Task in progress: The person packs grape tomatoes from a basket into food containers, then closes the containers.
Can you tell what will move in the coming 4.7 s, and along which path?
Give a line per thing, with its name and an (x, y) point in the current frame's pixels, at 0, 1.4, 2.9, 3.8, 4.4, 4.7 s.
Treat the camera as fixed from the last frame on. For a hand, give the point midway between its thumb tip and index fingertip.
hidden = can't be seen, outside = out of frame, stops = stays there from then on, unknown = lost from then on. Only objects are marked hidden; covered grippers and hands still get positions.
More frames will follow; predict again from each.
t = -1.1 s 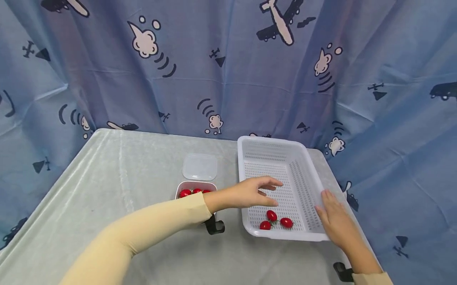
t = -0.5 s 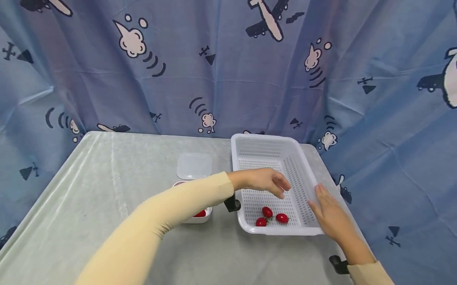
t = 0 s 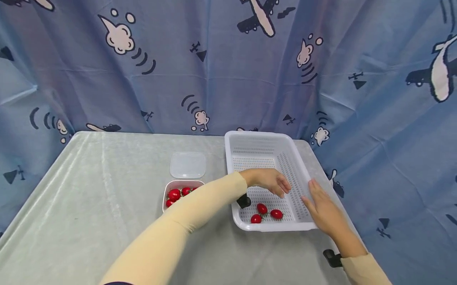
red grape tomato: (276, 214) (279, 218) (261, 166) (200, 169) (196, 187) (194, 192)
left hand: (295, 193) (289, 219) (271, 166) (210, 168) (207, 187) (206, 193)

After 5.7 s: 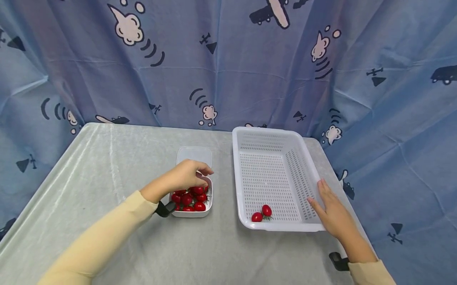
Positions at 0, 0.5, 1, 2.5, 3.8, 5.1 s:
left hand: (218, 181) (246, 182) (266, 186) (290, 197) (279, 205) (281, 218)

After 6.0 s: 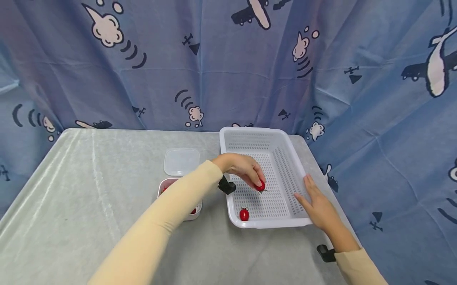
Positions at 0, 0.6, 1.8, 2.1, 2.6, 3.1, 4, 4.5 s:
red grape tomato: (260, 185) (232, 168) (179, 177) (176, 182) (174, 188) (176, 189) (177, 187) hidden
left hand: (269, 184) (241, 168) (189, 175) (188, 181) (187, 189) (189, 190) (208, 172) (237, 171)

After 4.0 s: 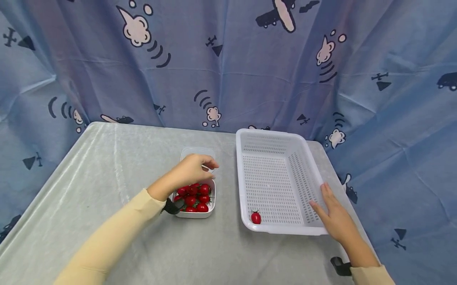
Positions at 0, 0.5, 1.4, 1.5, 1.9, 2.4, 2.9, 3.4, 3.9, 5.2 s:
red grape tomato: (256, 218) (256, 218) (256, 218) (256, 218) (256, 218) (256, 218) (256, 218) (256, 218) (253, 218) (261, 210)
left hand: (224, 173) (254, 174) (282, 187) (284, 187) (284, 193) (283, 201) (276, 209) (270, 215) (268, 221) (276, 212)
right hand: (323, 193) (323, 193) (325, 193) (325, 194) (322, 201) (319, 204) stops

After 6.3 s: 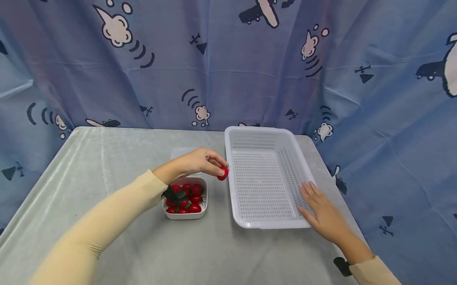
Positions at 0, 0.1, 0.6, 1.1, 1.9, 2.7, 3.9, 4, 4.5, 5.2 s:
red grape tomato: (222, 173) (216, 173) (190, 177) (193, 191) (195, 196) (193, 196) (189, 194) stops
left hand: (234, 170) (226, 170) (200, 173) (205, 191) (207, 195) (204, 195) (190, 183) (188, 181) (176, 172) (172, 160)
right hand: (306, 198) (306, 198) (305, 197) (305, 197) (305, 197) (305, 197) (301, 192) (295, 186) (248, 161) (207, 146)

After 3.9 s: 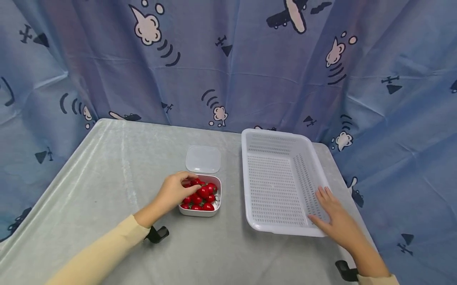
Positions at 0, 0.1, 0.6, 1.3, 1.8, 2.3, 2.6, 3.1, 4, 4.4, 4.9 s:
translucent plastic container lid: (203, 159) (203, 159) (203, 159) (203, 159) (203, 159) (203, 159) (203, 159) (204, 160) (201, 157) (197, 151) (196, 151)
left hand: (207, 182) (205, 180) (194, 170) (191, 158) (195, 145) (198, 148) (197, 151) (195, 153) (192, 151) (188, 146) (186, 146)
right hand: (317, 201) (312, 194) (266, 165) (227, 147) (222, 145) (230, 151) (233, 156) (234, 160) (226, 157) (223, 152) (224, 153)

